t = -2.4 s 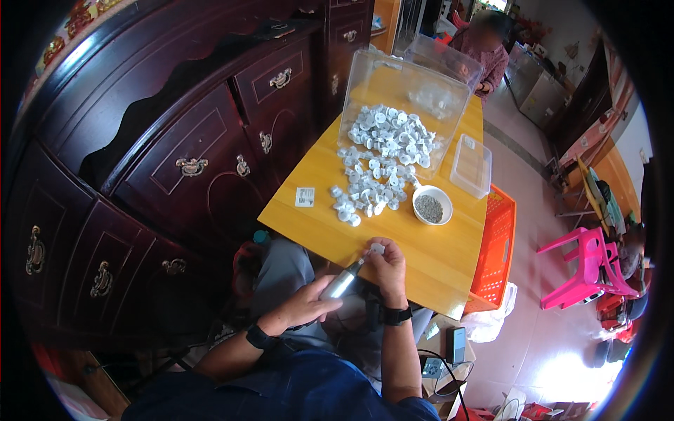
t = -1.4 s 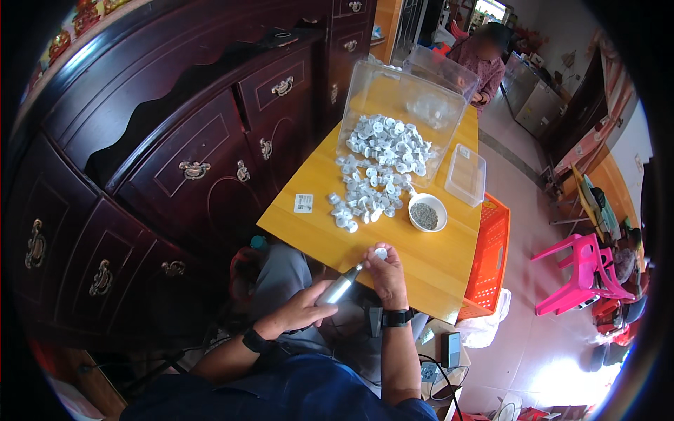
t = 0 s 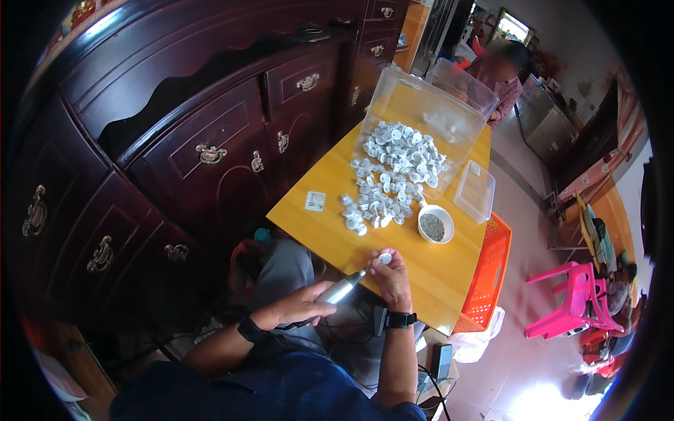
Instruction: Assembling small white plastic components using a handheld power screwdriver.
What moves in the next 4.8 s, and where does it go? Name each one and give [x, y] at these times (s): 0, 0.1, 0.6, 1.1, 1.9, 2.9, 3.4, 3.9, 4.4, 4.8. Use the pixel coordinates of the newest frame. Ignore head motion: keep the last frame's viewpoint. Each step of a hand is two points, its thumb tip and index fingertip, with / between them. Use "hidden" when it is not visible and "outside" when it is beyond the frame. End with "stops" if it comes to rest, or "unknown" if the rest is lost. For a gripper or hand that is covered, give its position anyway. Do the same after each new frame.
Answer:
silver power screwdriver: [338, 290] [339, 290] [341, 289] [338, 288] [342, 286] [341, 284] [326, 303] [318, 301] [309, 304] [314, 305]
left hand: [334, 309]/[341, 290] [335, 309]/[342, 291] [341, 308]/[347, 288] [339, 306]/[342, 287] [342, 305]/[345, 286] [339, 298]/[345, 286] [321, 316]/[330, 311] [313, 321]/[318, 314] stops
right hand: [375, 261]/[382, 251] [375, 261]/[382, 251] [372, 260]/[378, 251] [378, 257]/[380, 250] [375, 257]/[375, 252] [371, 259]/[372, 255] [413, 267]/[417, 259] [436, 229]/[437, 228] [419, 221]/[422, 222] [427, 220]/[426, 220]

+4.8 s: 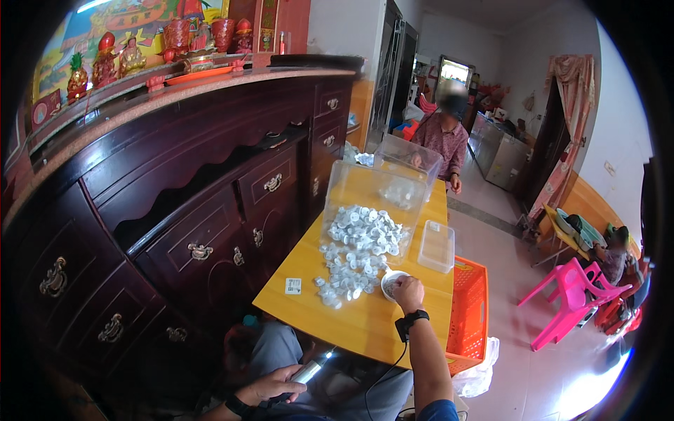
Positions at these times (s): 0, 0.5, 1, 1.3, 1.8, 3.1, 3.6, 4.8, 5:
silver power screwdriver: [306, 373] [306, 374] [304, 375] [303, 380] [303, 386] [294, 360] [290, 357] [322, 352] [321, 352]
small white plastic spool: [337, 304] [337, 304] [337, 304] [337, 304] [337, 304] [337, 304] hidden [350, 323] [350, 322]
left hand: [306, 387]/[309, 380] [305, 388]/[310, 379] [303, 390]/[311, 374] [301, 397]/[309, 376] [303, 401]/[312, 381] [295, 375]/[296, 350] [295, 373]/[293, 348] [325, 364]/[323, 349] [324, 364]/[321, 349]
right hand: [397, 283]/[397, 283] [394, 286]/[395, 285] [375, 308]/[375, 306] [344, 339]/[344, 336] [342, 353]/[342, 347] [329, 329]/[326, 318] [335, 309]/[337, 299] [349, 323]/[349, 318] [348, 323]/[347, 318]

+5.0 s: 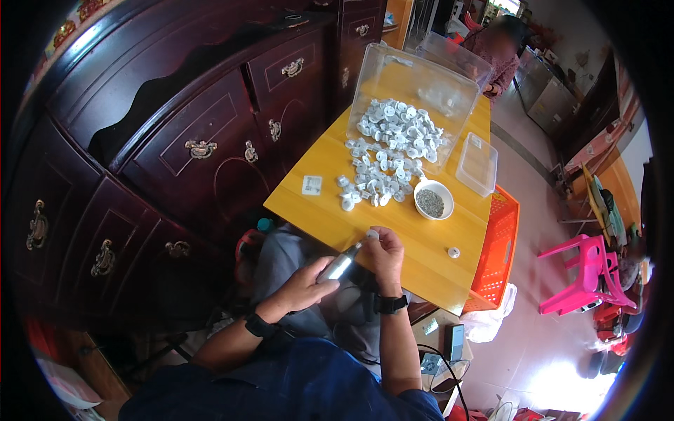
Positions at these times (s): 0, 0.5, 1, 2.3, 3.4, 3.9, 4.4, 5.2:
silver power screwdriver: [337, 267] [338, 269] [337, 268] [325, 280] [321, 283] [325, 281] [324, 268] [319, 271]
small white plastic spool: [373, 235] [372, 236] [370, 237] hidden hidden [448, 260] stops
left hand: [338, 283]/[337, 264] [339, 284]/[339, 264] [338, 281]/[339, 265] [324, 302]/[332, 274] [321, 305]/[328, 274] [325, 304]/[334, 268] [317, 290]/[325, 261] [319, 294]/[326, 261]
right hand: [370, 235]/[370, 229] [370, 235]/[371, 231] [368, 237]/[368, 232] [442, 235]/[449, 226] [433, 193]/[434, 195] [381, 237]/[383, 235] [365, 240]/[362, 235] [361, 249]/[357, 239]

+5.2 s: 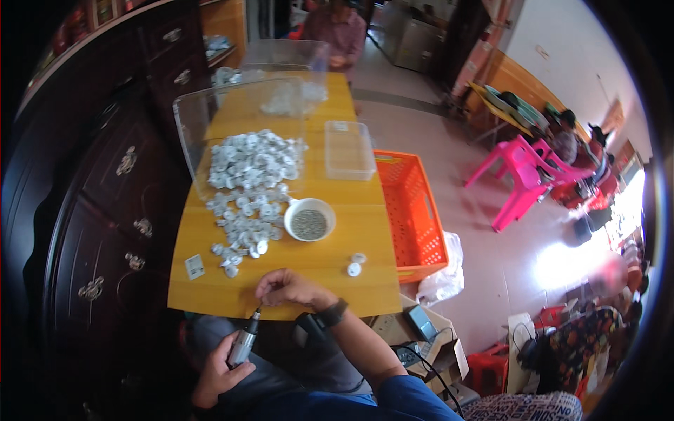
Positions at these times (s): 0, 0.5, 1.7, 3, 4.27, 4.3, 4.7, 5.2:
silver power screwdriver: [241, 346] [229, 352] [246, 333] [249, 323] stops
left hand: [254, 365]/[242, 333] [239, 372]/[239, 347] [260, 352]/[247, 321] [260, 340]/[244, 311] [262, 341]/[247, 315] stops
right hand: [265, 305]/[256, 298] [246, 308]/[233, 296] [270, 271]/[267, 261] [266, 275]/[263, 268] stops

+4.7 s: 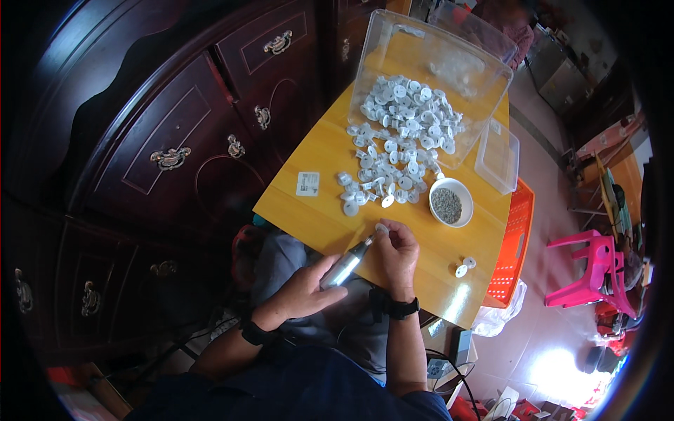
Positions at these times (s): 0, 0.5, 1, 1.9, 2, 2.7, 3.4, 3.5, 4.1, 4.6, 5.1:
silver power screwdriver: [341, 269] [343, 270] [343, 269] [341, 269] [341, 268] [342, 268] [341, 285] [338, 293] [313, 307] [307, 308] [313, 305]
small white plastic spool: [381, 229] [383, 230] [382, 231] [380, 231] [380, 231] [380, 232] [397, 241] [415, 249] hidden hidden hidden
left hand: [346, 292]/[342, 258] [347, 293]/[344, 258] [345, 290]/[344, 256] [343, 289]/[342, 258] [343, 289]/[342, 258] [341, 287]/[346, 261] [341, 297]/[349, 279] [338, 308]/[347, 286] [310, 328]/[321, 301] stops
right hand: [380, 231]/[381, 224] [380, 231]/[381, 224] [380, 231]/[381, 225] [380, 233]/[381, 225] [379, 233]/[381, 225] [379, 233]/[380, 226] [396, 241]/[398, 233] [413, 251]/[415, 244] [452, 223]/[457, 217] [442, 192]/[443, 192] [443, 190]/[445, 190]

